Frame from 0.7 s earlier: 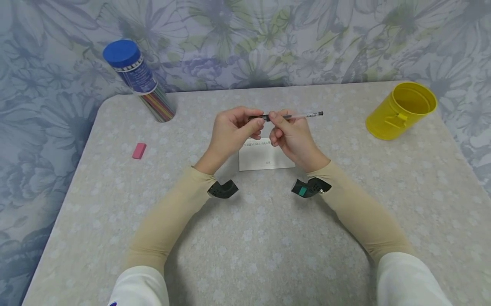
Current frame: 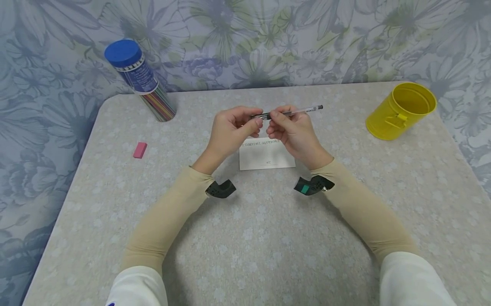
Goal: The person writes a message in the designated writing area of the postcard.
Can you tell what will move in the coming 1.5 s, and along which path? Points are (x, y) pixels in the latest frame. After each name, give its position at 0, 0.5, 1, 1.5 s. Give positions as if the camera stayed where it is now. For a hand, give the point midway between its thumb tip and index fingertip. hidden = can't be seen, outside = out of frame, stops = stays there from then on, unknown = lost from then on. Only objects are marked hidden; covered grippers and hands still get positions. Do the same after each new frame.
black and clear pen: (291, 112) (295, 104) (305, 125) hidden
left hand: (255, 118) (248, 118) (218, 122) unknown
right hand: (267, 113) (279, 106) (293, 131) unknown

